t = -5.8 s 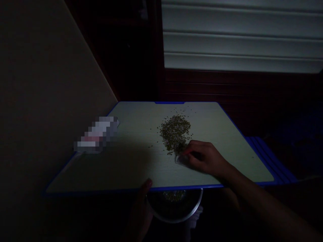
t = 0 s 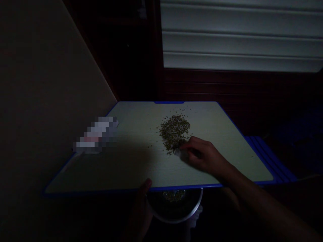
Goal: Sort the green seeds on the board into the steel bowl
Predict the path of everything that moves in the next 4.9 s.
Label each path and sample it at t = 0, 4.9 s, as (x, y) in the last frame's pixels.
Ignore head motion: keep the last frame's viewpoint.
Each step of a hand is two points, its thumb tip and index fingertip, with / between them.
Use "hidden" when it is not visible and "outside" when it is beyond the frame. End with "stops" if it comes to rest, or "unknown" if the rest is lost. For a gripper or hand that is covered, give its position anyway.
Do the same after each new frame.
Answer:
clear plastic protractor: (180, 152) (183, 159)
steel bowl: (175, 200) (169, 196)
right hand: (189, 154)/(180, 150) (189, 153)/(187, 154)

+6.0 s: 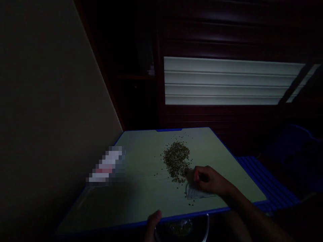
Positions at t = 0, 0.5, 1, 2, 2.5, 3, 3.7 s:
clear plastic protractor: (196, 192) (194, 187) (194, 187) (193, 188) (192, 187) (193, 185) (192, 188)
right hand: (197, 184)/(197, 183) (195, 180)/(195, 179) (193, 180)/(195, 180) (193, 181)/(194, 181) (192, 179)/(194, 180) (194, 177)/(195, 181) (194, 180)/(195, 182)

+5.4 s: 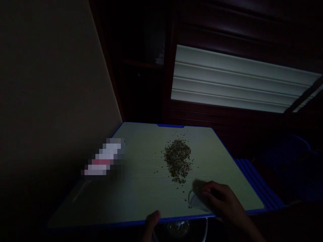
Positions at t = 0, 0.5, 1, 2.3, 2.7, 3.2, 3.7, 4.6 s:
clear plastic protractor: (198, 201) (198, 207) (193, 207) (186, 207) (191, 188) (187, 188) (192, 182) (187, 205)
right hand: (203, 193)/(203, 196) (205, 200)/(204, 201) (198, 202)/(198, 203) (190, 199)/(188, 201) (200, 183)/(196, 182) (197, 186)/(191, 181) (200, 183)/(195, 175) (196, 200)/(187, 195)

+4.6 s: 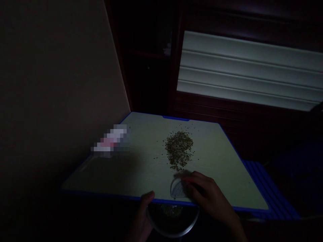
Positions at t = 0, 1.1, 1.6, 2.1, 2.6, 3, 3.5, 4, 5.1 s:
clear plastic protractor: (180, 190) (180, 188) (180, 192) (178, 189) (178, 169) (179, 177) (176, 191) (174, 189) (187, 173)
right hand: (190, 187)/(181, 181) (189, 187)/(184, 180) (188, 190)/(183, 185) (189, 187)/(185, 183) (191, 166)/(187, 163) (188, 174)/(183, 170) (183, 186)/(178, 185) (184, 184)/(180, 182) (195, 169)/(192, 168)

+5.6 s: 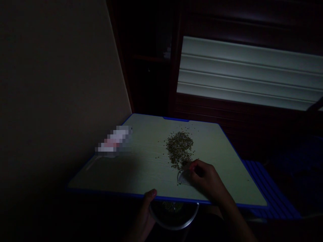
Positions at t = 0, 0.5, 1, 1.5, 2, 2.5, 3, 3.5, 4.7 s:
clear plastic protractor: (185, 177) (185, 183) (185, 191) (184, 192) (184, 178) (182, 185) (182, 189) (180, 190) (188, 166)
right hand: (192, 173)/(190, 173) (192, 178)/(191, 178) (192, 185)/(188, 184) (191, 187)/(188, 185) (193, 174)/(191, 174) (189, 179)/(186, 179) (187, 182)/(184, 183) (186, 185)/(185, 186) (197, 165)/(192, 162)

